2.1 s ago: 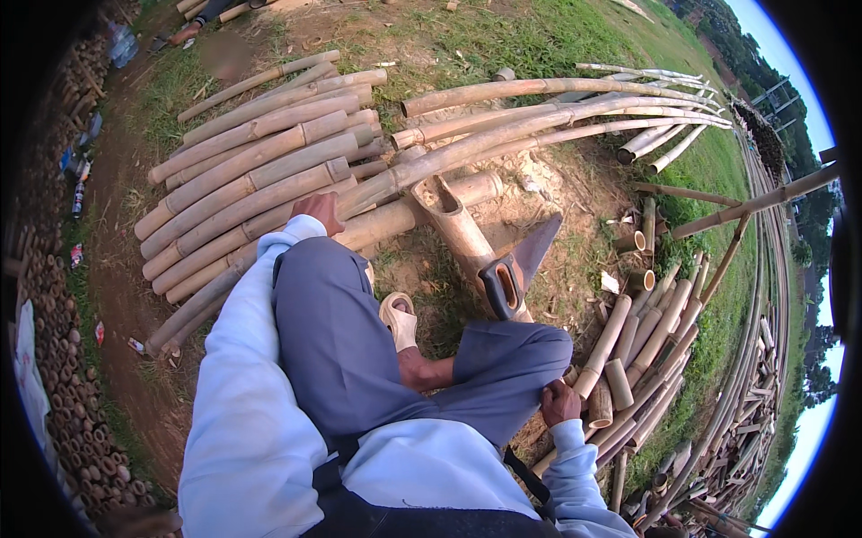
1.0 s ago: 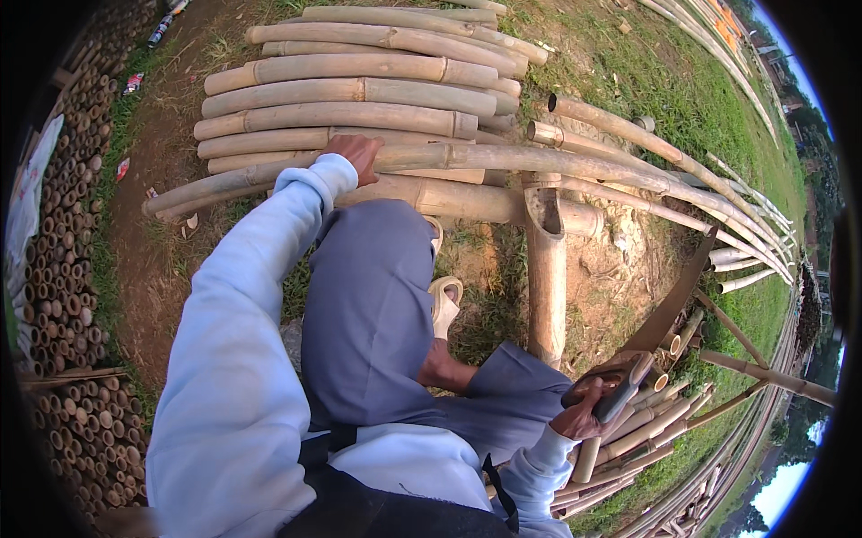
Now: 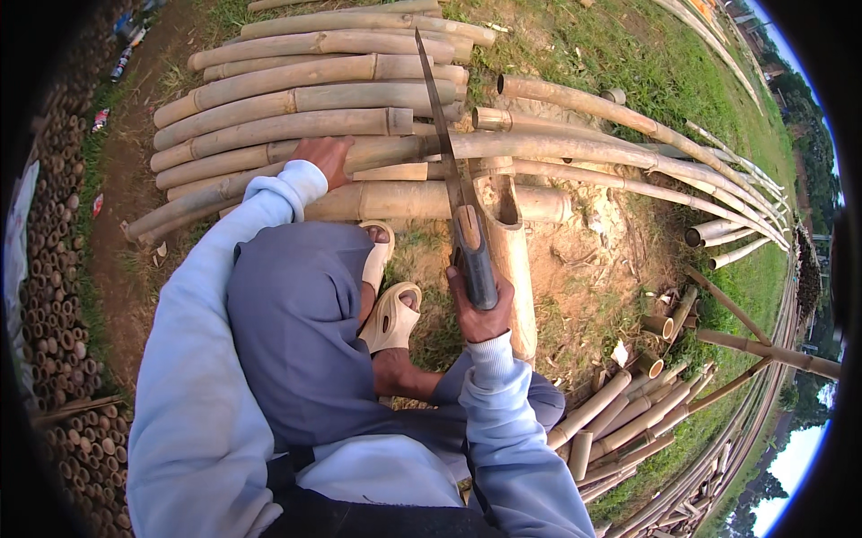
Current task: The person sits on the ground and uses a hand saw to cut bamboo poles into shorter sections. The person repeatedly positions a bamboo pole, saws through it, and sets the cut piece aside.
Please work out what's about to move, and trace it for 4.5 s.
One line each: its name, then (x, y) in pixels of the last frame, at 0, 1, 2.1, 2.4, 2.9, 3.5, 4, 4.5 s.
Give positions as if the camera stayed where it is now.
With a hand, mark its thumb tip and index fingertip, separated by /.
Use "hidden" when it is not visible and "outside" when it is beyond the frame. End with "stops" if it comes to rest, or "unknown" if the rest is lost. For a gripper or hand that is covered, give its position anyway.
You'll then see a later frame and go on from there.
hand saw with black and orange handle: (454, 188) (457, 155) (453, 205) (457, 177) (453, 166) (451, 140) (448, 146) (455, 170)
long bamboo pole: (512, 145) (511, 145) (502, 141) (506, 145) (501, 143) (483, 138) (501, 143) (505, 143)
thin flat bamboo stick: (191, 217) (191, 217) (191, 217) (191, 217) (191, 217) (240, 254) (198, 252) (198, 252)
left hand: (345, 176)/(345, 145) (345, 179)/(350, 141) (341, 177)/(343, 142) (343, 179)/(345, 144) (342, 177)/(345, 141) (357, 233)/(356, 216) (349, 171)/(346, 145) (346, 175)/(350, 147)
right hand: (452, 280)/(459, 273) (459, 254)/(464, 259) (454, 305)/(459, 301) (455, 291)/(462, 296) (455, 277)/(459, 274) (454, 228)/(460, 229) (447, 237)/(451, 236) (453, 284)/(459, 292)

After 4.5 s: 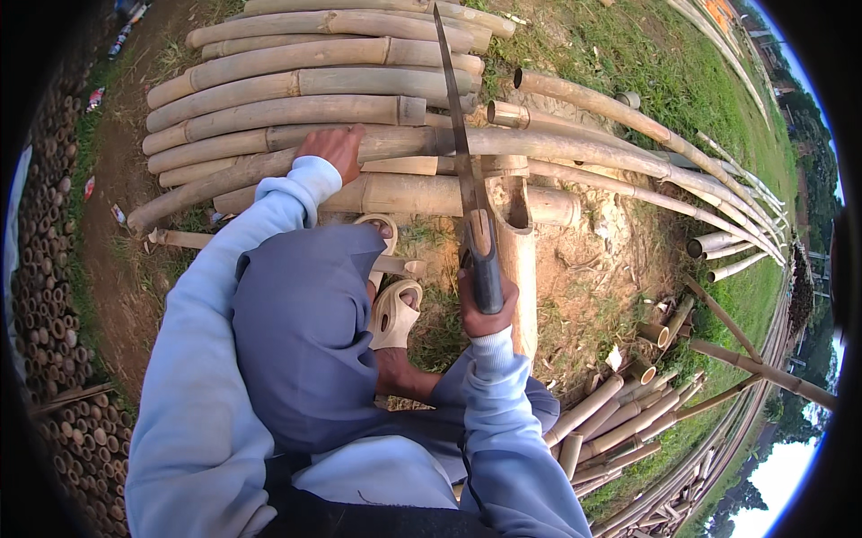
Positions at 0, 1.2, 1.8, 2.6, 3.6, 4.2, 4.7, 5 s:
hand saw with black and orange handle: (466, 168) (460, 165) (454, 169) (466, 275) (617, 300) (564, 300) (558, 305) (558, 305)
long bamboo pole: (519, 143) (517, 135) (510, 132) (509, 143) (537, 144) (530, 136) (535, 146) (535, 146)
left hand: (348, 166)/(353, 136) (349, 154)/(350, 125) (347, 163)/(347, 136) (339, 165)/(346, 140) (350, 161)/(347, 138) (384, 153)/(376, 114) (575, 98)/(554, 57) (476, 160)/(478, 119)
right hand: (458, 289)/(463, 297) (453, 273)/(460, 276) (448, 278)/(455, 275) (462, 375)/(466, 362) (553, 363)/(566, 364) (505, 314)/(529, 293) (439, 350)/(447, 341) (442, 349)/(452, 340)

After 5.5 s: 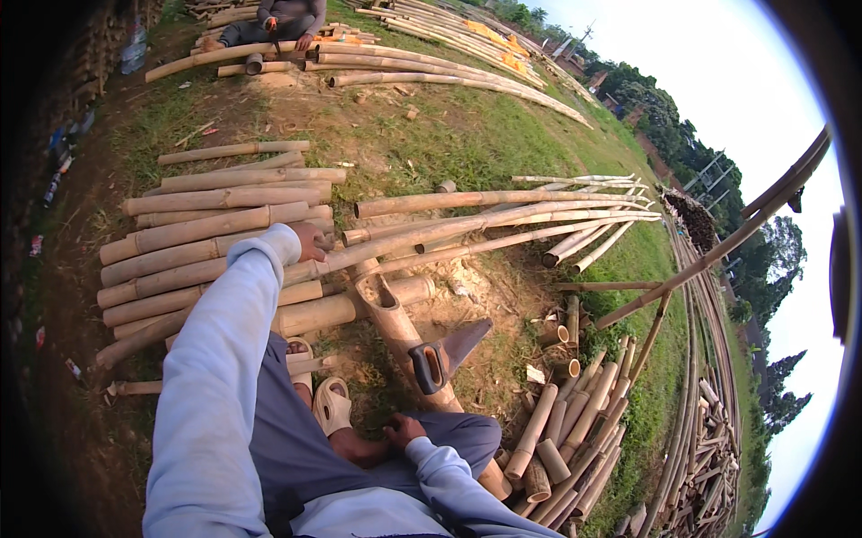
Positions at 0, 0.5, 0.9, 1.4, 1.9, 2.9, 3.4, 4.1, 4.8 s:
left hand: (323, 262)/(319, 239) (328, 263)/(323, 242) (321, 261)/(317, 240) (320, 261)/(314, 241) (319, 260)/(315, 240) (318, 263)/(315, 242) (315, 262)/(312, 243) (318, 254)/(319, 242) (325, 222)/(333, 208)
right hand: (384, 429)/(388, 420) (383, 428)/(389, 420) (383, 428)/(388, 417) (383, 429)/(388, 420) (383, 429)/(387, 420) (383, 428)/(388, 422) (384, 428)/(390, 413) (379, 420)/(384, 410) (452, 473)/(436, 465)

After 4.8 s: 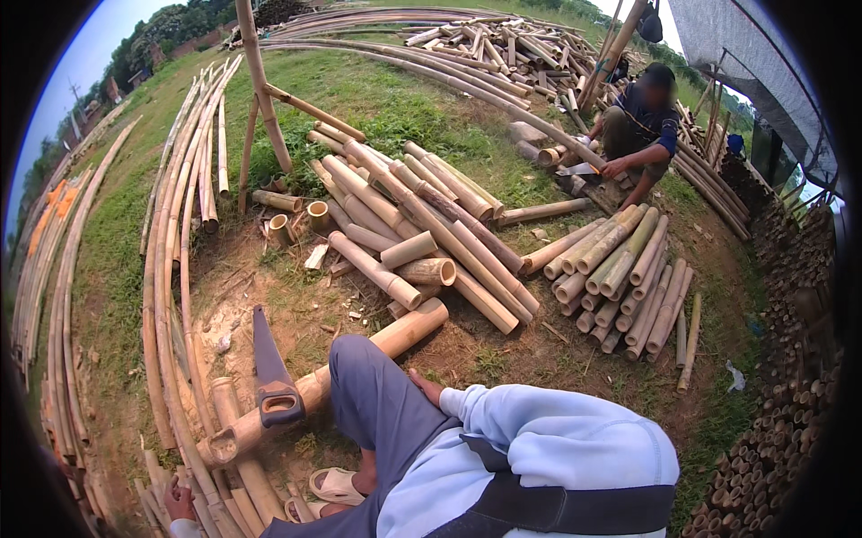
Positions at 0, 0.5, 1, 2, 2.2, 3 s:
hand saw with black and orange handle: (272, 370) (272, 370) (272, 370) (270, 367) (266, 349) (233, 472)
long bamboo pole: (176, 410) (176, 410) (176, 410) (202, 443) stops
left hand: (185, 487)/(174, 476) (307, 537)/(278, 532) outside (267, 530)/outside (265, 528)/outside (265, 537)/outside
right hand: (406, 373)/(405, 377) (306, 383)/(295, 358) (332, 361)/(337, 326) (300, 412)/(285, 391) (294, 381)/(289, 359) (279, 459)/(270, 454)

